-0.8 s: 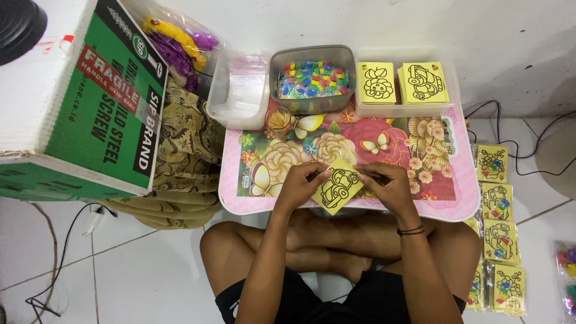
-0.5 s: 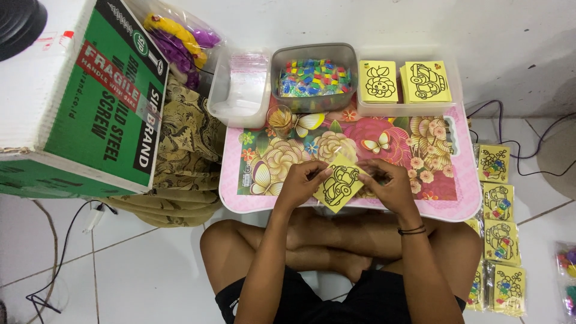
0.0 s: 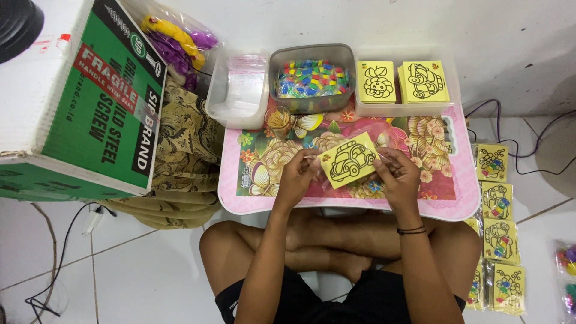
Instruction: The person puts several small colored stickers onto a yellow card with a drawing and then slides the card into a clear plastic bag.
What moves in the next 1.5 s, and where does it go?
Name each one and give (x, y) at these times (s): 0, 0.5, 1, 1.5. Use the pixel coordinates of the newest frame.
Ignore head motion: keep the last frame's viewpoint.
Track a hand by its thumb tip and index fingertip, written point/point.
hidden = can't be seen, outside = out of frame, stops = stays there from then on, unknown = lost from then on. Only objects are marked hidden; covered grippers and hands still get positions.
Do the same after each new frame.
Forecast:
left hand: (317, 161)/(321, 150) (322, 165)/(319, 162) stops

